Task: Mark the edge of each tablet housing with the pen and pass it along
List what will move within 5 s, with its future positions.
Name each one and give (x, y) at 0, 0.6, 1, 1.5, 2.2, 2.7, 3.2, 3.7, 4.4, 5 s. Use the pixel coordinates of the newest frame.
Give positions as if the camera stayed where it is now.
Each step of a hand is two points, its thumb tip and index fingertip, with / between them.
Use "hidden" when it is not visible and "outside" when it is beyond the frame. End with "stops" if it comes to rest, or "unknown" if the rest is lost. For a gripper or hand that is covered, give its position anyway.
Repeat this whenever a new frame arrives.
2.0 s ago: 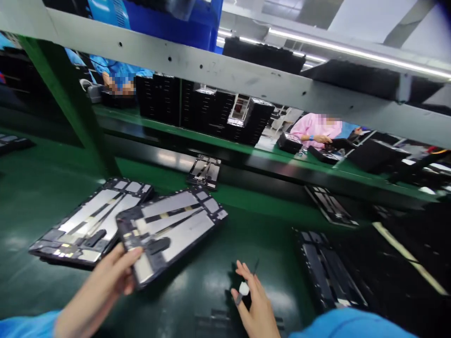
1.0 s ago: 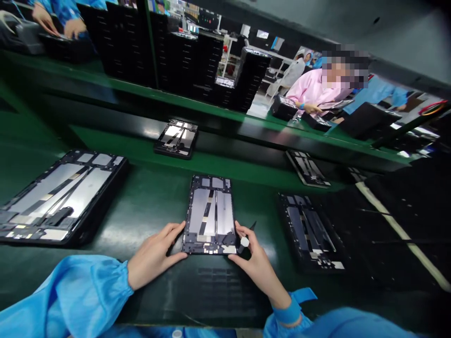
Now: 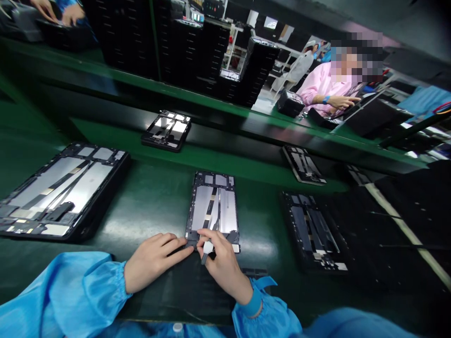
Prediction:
black pen tool with white label: (208, 248) (235, 253) (226, 256) (232, 255) (223, 263) (219, 258) (214, 257) (218, 221) stops
left hand: (177, 251)/(191, 247) (177, 251)/(195, 246) (176, 250)/(195, 246) (174, 251)/(196, 246) (176, 252)/(192, 248) (174, 281)/(189, 282) (177, 283)/(190, 282) (179, 256)/(188, 253) (178, 253)/(189, 249) (175, 253)/(193, 248)
right hand: (203, 247)/(194, 233) (221, 244)/(210, 233) (210, 249)/(204, 250) (216, 247)/(210, 250) (207, 257)/(200, 256) (200, 261)/(201, 263) (197, 261)/(201, 267) (199, 226)/(209, 229) stops

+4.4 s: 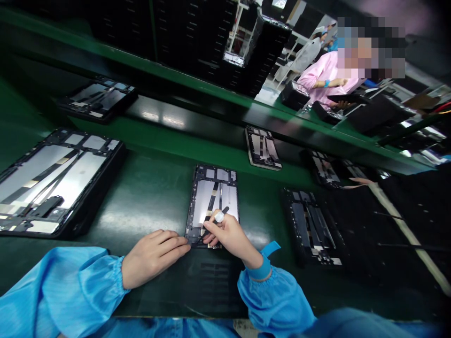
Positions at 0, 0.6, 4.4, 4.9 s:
open tablet housing with silver batteries: (263, 147) (263, 147) (210, 207) (211, 211)
black pen tool with white label: (218, 217) (219, 217) (241, 225) (248, 240)
right hand: (199, 222)/(206, 227) (201, 221)/(209, 226) (228, 236)/(235, 213) (234, 249)/(237, 231)

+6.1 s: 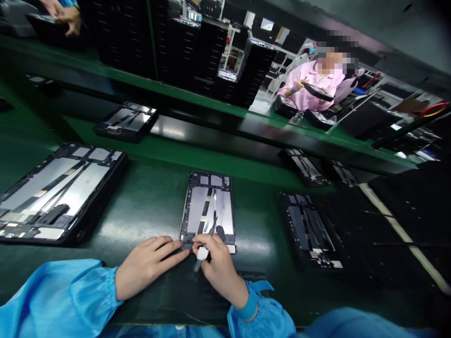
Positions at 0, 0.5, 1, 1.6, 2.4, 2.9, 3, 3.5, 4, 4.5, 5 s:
black pen tool with white label: (202, 253) (229, 264) (229, 261) (217, 268) (212, 264) (222, 224) (217, 220) (212, 222) (213, 223) (212, 222) (225, 232)
left hand: (171, 256)/(187, 250) (176, 255)/(190, 249) (174, 253)/(190, 248) (171, 256)/(187, 251) (172, 289)/(188, 292) (175, 263)/(186, 263) (174, 256)/(185, 255) (173, 254)/(185, 253) (175, 256)/(185, 253) (171, 255)/(188, 252) (173, 255)/(189, 252)
right hand: (202, 251)/(189, 243) (213, 256)/(204, 245) (213, 253)/(210, 256) (202, 262)/(197, 262) (194, 270)/(198, 275) (204, 228)/(211, 232) (197, 227)/(206, 229) (192, 229)/(202, 232) (194, 231)/(202, 233) (193, 231)/(200, 233) (210, 234)/(213, 239)

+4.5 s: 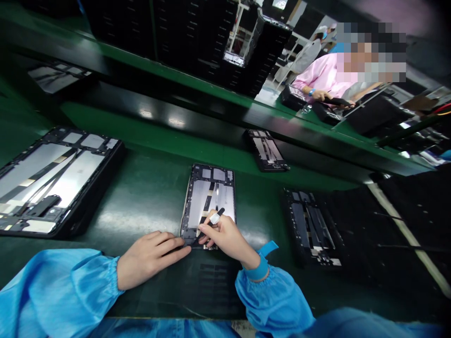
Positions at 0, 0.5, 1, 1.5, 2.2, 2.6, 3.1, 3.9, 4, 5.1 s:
open tablet housing with silver batteries: (209, 206) (209, 206) (209, 206) (209, 206) (209, 206) (190, 161) (163, 117) stops
open tablet housing with silver batteries: (266, 150) (266, 150) (266, 150) (266, 150) (266, 150) (266, 150) (238, 138) (214, 218) (215, 220) (215, 214)
black pen tool with white label: (214, 218) (227, 228) (226, 227) (227, 227) (250, 220) (246, 187) (252, 159) (251, 240) (248, 251) (210, 246)
left hand: (171, 250)/(189, 247) (173, 251)/(189, 247) (173, 249)/(189, 246) (172, 249)/(193, 245) (175, 249)/(191, 245) (191, 188)/(198, 179) (216, 160)/(218, 150) (179, 250)/(186, 223) (184, 249)/(189, 234) (193, 248)/(196, 241)
right hand: (194, 227)/(202, 228) (212, 230)/(214, 235) (210, 230)/(214, 234) (210, 229)/(214, 233) (233, 213)/(235, 222) (237, 178)/(229, 177) (253, 156)/(256, 153) (236, 245)/(239, 222) (230, 247)/(229, 229) (200, 242)/(197, 231)

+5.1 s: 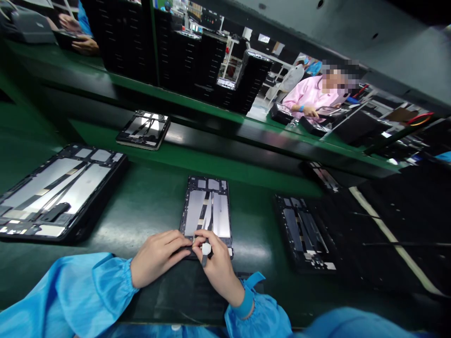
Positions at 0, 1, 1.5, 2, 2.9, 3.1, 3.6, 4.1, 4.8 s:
black pen tool with white label: (206, 250) (203, 252) (201, 255) (201, 255) (225, 260) (221, 261) (230, 262) (215, 271) (207, 272)
left hand: (189, 250)/(192, 245) (186, 250)/(185, 255) (165, 262)/(189, 253) (167, 260)/(185, 254) (171, 256)/(188, 251) (172, 257)/(187, 252) (169, 256)/(187, 252) (169, 255)/(185, 253) (169, 296)/(184, 298)
right hand: (196, 246)/(193, 235) (194, 252)/(189, 237) (197, 253)/(189, 241) (199, 253)/(190, 242) (210, 254)/(200, 242) (206, 259)/(198, 247) (214, 254)/(207, 256) (200, 265)/(192, 264) (188, 279)/(193, 281)

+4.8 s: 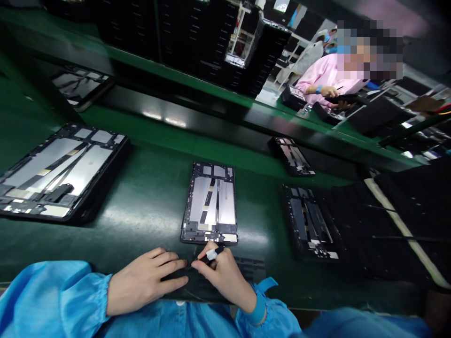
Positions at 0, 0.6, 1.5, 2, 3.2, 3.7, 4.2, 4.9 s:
open tablet housing with silver batteries: (211, 203) (211, 203) (211, 203) (211, 203) (211, 203) (211, 203) (206, 185) (177, 119)
open tablet housing with silver batteries: (292, 156) (292, 156) (292, 156) (292, 156) (292, 156) (292, 156) (292, 156) (249, 136)
black pen tool with white label: (211, 255) (223, 214) (213, 209) (213, 210) (228, 221) (230, 220) (248, 201) (261, 160)
left hand: (175, 276)/(189, 278) (177, 249)/(188, 248) (178, 243)/(188, 241) (175, 243)/(191, 239) (176, 240)/(194, 236) (184, 241)/(199, 237) (200, 214)/(203, 207) (233, 164)/(235, 155)
right hand: (192, 261)/(197, 263) (204, 220)/(211, 223) (192, 218)/(202, 221) (192, 218)/(200, 222) (210, 223)/(216, 226) (213, 221)/(217, 227) (235, 192)/(228, 192) (260, 154)/(264, 153)

